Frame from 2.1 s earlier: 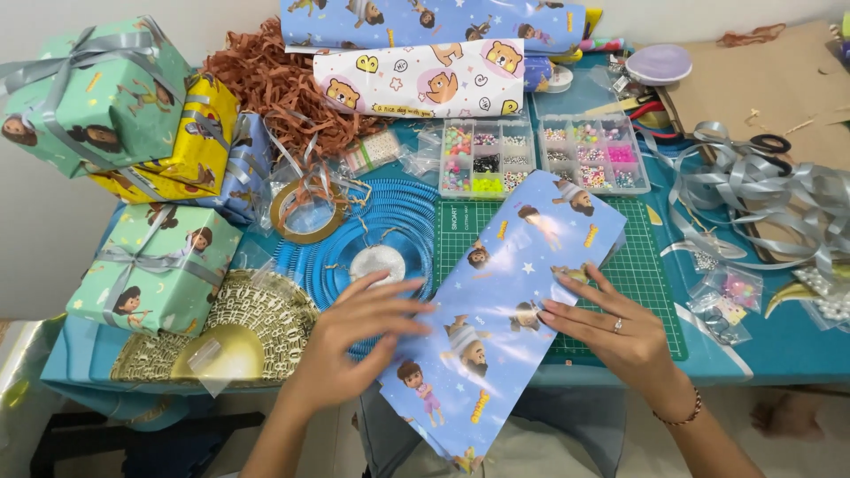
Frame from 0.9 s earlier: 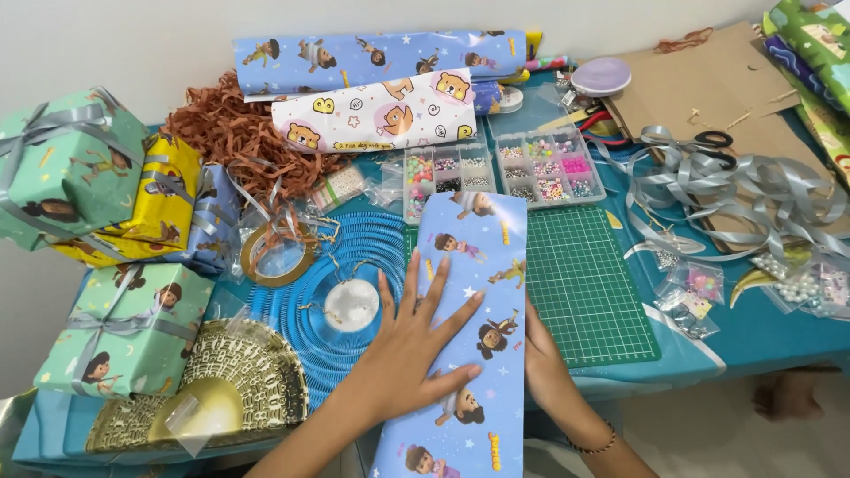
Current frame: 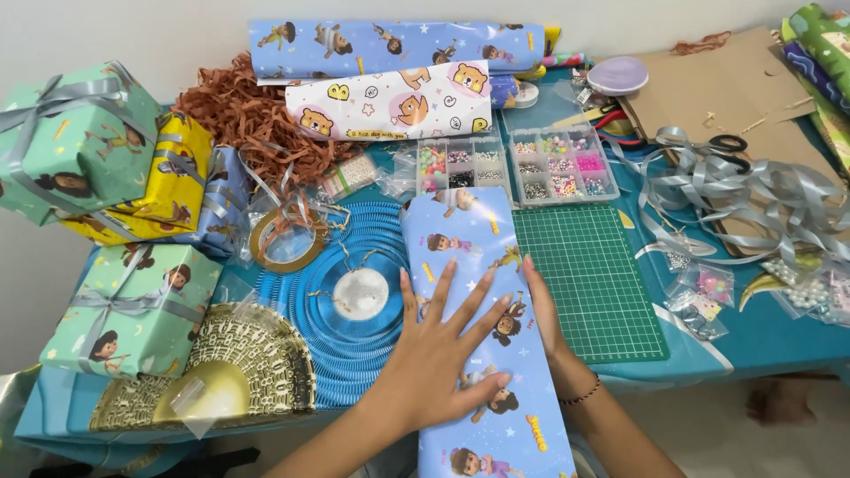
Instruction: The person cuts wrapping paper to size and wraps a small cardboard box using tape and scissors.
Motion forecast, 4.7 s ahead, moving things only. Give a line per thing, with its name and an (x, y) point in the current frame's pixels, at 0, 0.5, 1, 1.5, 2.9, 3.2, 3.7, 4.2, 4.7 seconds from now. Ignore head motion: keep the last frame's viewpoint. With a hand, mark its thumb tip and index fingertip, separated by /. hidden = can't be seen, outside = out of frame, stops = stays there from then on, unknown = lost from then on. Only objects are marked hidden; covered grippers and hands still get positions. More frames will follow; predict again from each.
blue cartoon wrapping paper sheet: (481, 335) (479, 342) (480, 338) (476, 321) (472, 321) (471, 322) (468, 320) (468, 325) (472, 318)
black-handled scissors: (717, 149) (717, 149) (717, 149) (717, 149) outside (781, 97) (722, 115) (739, 126) outside
left hand: (510, 376)/(513, 296) (520, 383)/(525, 315) (525, 330)/(527, 318) (529, 329)/(529, 323) (528, 357)/(526, 352) (528, 356)/(524, 355) (526, 358)/(521, 354) (525, 361)/(521, 356) (529, 361)/(522, 349)
right hand: (524, 266)/(491, 255) (553, 304)/(539, 285) (536, 354)/(537, 348) (764, 141)/(756, 143) outside (727, 105)/(709, 122) (676, 139)/(669, 173) (694, 144)/(684, 178) outside

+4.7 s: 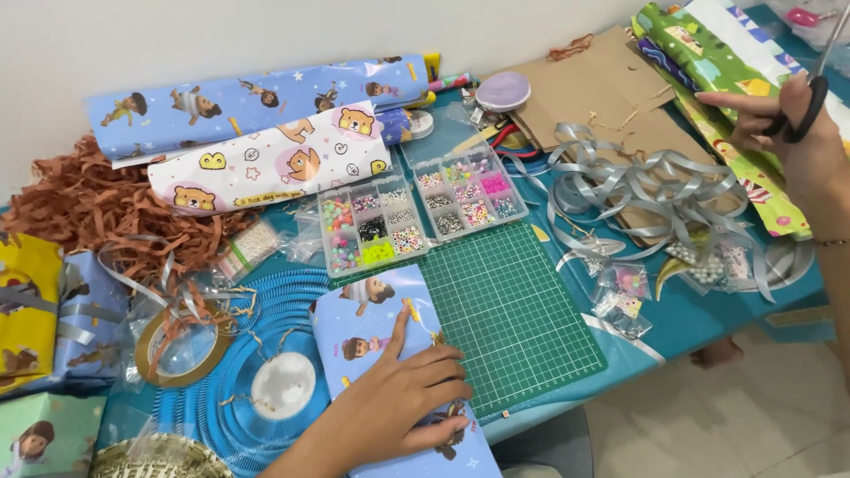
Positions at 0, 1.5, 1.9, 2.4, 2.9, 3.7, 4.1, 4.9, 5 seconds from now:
blue cartoon wrapping paper sheet: (402, 385) (411, 369) (414, 366) (411, 363) (413, 376) (412, 373) (413, 366) stops
black-handled scissors: (815, 90) (692, 36) (649, 134) (575, 152) (550, 156) (582, 122) (558, 136) (668, 78) (742, 65)
tangled silver ribbon: (637, 189) (616, 126) (609, 137) (613, 136) (598, 128) (588, 120) (599, 122) (586, 144) (586, 144)
flat brown cardboard sheets: (604, 109) (604, 109) (604, 109) (604, 109) (604, 109) (594, 82) (631, 115) (626, 164) (626, 164)
round lilac-lidded container: (503, 92) (503, 92) (503, 92) (503, 92) (503, 92) (517, 59) (502, 73) (485, 84) (485, 84)
left hand: (469, 419)/(462, 403) (473, 385)/(473, 377) stops
right hand: (774, 86)/(702, 99) (667, 57)/(708, 50) (632, 145)/(643, 151) (570, 164)/(585, 157) (566, 164)/(577, 160) (593, 137)/(595, 121) (569, 149)/(575, 148) (644, 85)/(658, 103) (708, 73)/(732, 96)

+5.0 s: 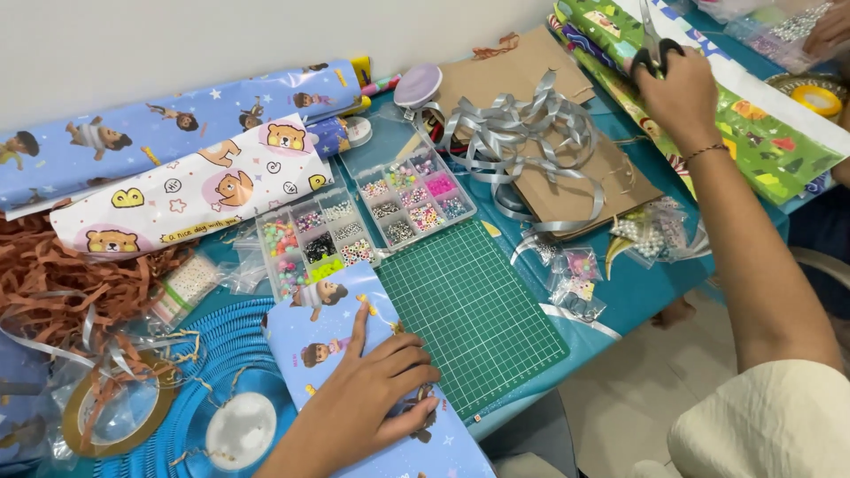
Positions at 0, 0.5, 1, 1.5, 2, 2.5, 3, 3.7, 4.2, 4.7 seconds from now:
black-handled scissors: (653, 48) (649, 117) (685, 61) (666, 67) (646, 73) (626, 79) (564, 132) (519, 174) (563, 106) (539, 127)
tangled silver ribbon: (521, 139) (521, 139) (521, 139) (521, 139) (521, 139) (521, 139) (521, 139) (469, 140) (495, 126) (505, 170)
green camping-print wrapping paper: (724, 106) (698, 91) (670, 30) (637, 41) (601, 53) (562, 66) (471, 113) stops
lime balloon-print wrapping paper: (664, 146) (664, 146) (664, 146) (642, 122) (629, 107) (620, 97) (558, 36) stops
bundle of dark blue and brown wrapping papers: (586, 49) (586, 49) (798, 137) (771, 121) (740, 102) (704, 80) (607, 39) stops
flat brown cardboard sheets: (564, 153) (564, 153) (564, 153) (564, 153) (564, 153) (564, 153) (564, 153) (458, 127) (490, 138) (530, 172)
right hand: (626, 57)/(651, 77) (628, 140)/(659, 73) (689, 78)/(690, 38) unknown

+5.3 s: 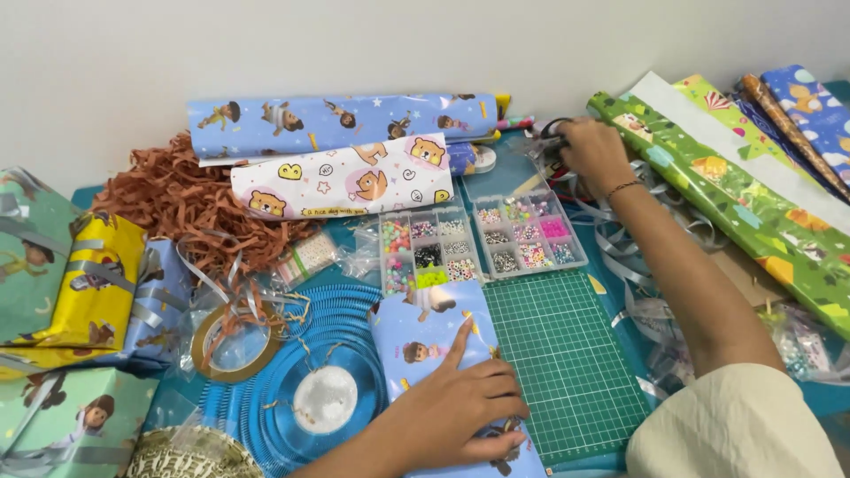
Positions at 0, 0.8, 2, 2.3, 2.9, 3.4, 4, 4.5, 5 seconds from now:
blue cartoon wrapping paper sheet: (452, 398) (447, 468) (488, 438) (480, 439) (476, 438) (478, 435) (470, 419) stops
black-handled scissors: (549, 141) (595, 336) (579, 364) (581, 357) (570, 367) (571, 364) (593, 374) (585, 227) (529, 223)
roll of yellowish clear tape: (236, 341) (236, 341) (236, 341) (236, 341) (236, 341) (221, 315) (222, 268) (423, 232) (420, 200)
left hand: (523, 437)/(517, 425) (488, 370)/(449, 401) (473, 448)/(438, 368) (475, 449)/(452, 367) (313, 380)/(310, 345) (199, 304)/(194, 319) (164, 225)/(191, 223) (313, 251)/(386, 216) (398, 225)/(375, 135)
right hand: (570, 147)/(559, 134) (556, 349)/(544, 342) (532, 379)/(549, 385) (526, 378)/(552, 378) (516, 384)/(542, 381) (516, 381)/(541, 379) (537, 385)/(567, 384) (473, 271)/(460, 208) (474, 227)/(453, 216)

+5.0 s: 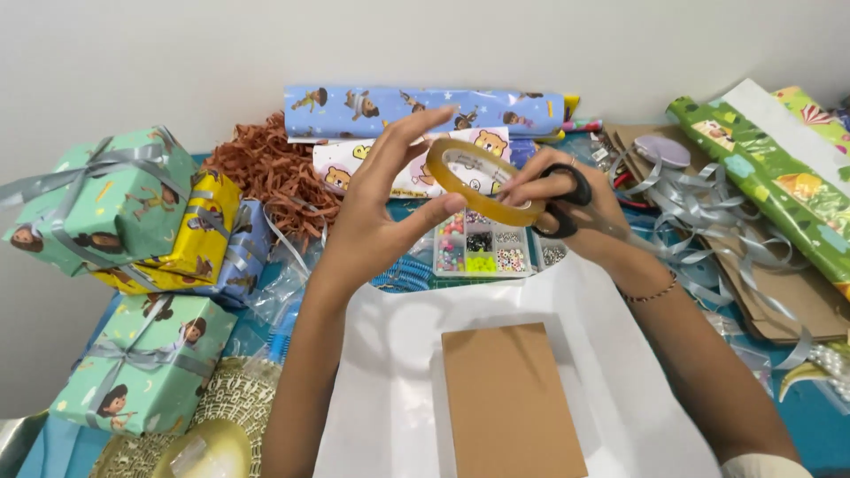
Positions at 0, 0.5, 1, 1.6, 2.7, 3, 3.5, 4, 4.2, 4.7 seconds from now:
black-handled scissors: (584, 215) (634, 188) (599, 225) (590, 202) (576, 220) (564, 242) (555, 247) (584, 259) (566, 282) (570, 264)
roll of yellowish clear tape: (485, 182) (500, 162) (486, 170) (471, 202) (506, 217) (501, 218) (506, 220) (515, 228) (503, 236) (520, 235)
left hand: (464, 198)/(454, 120) (490, 228)/(457, 116) (475, 206)/(451, 113) (498, 258)/(414, 107) (476, 255)/(498, 212) (476, 258)/(500, 219) (479, 272)/(490, 237) (481, 287)/(499, 260) (485, 282)/(505, 267) (487, 291)/(516, 267)
right hand: (530, 214)/(512, 203) (541, 201)/(549, 109) (535, 213)/(529, 157) (518, 204)/(506, 152) (555, 182)/(528, 156) (553, 179)/(531, 169) (542, 185)/(543, 143) (581, 188)/(555, 169) (549, 212)/(533, 203) (562, 206)/(551, 154)

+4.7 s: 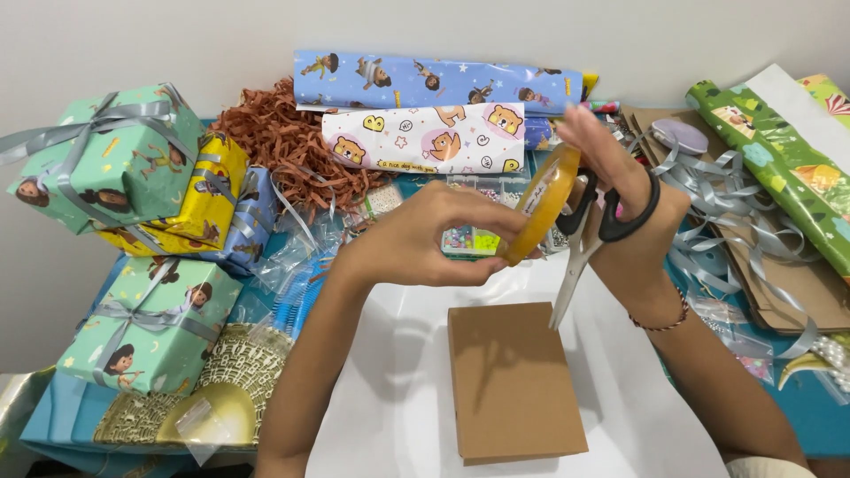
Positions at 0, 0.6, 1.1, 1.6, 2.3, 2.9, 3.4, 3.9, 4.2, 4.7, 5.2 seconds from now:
black-handled scissors: (587, 239) (566, 276) (604, 231) (587, 261) (648, 229) (584, 287) (639, 252) (602, 287) (589, 296) (576, 293) (572, 290)
roll of yellowish clear tape: (542, 203) (530, 227) (546, 200) (544, 225) (566, 217) (571, 239) (573, 219) (582, 233) (582, 242) (582, 234) (582, 230)
left hand: (500, 263)/(532, 240) (510, 261)/(527, 257) (517, 271)/(514, 250) (520, 273)/(526, 267) (535, 287)/(545, 269) (557, 289)/(535, 279) (546, 284)/(548, 268) (561, 294)/(558, 285) (569, 293)/(556, 294) (567, 271)/(543, 287) (539, 278)/(538, 275)
right hand: (583, 179)/(576, 124) (575, 202)/(542, 197) (604, 170)/(577, 113) (560, 188)/(559, 183) (567, 170)/(565, 141) (596, 221)/(561, 206) (579, 173)/(579, 153) (594, 199)/(584, 196) (602, 230)/(576, 214) (584, 230)/(563, 218) (597, 229)/(566, 220)

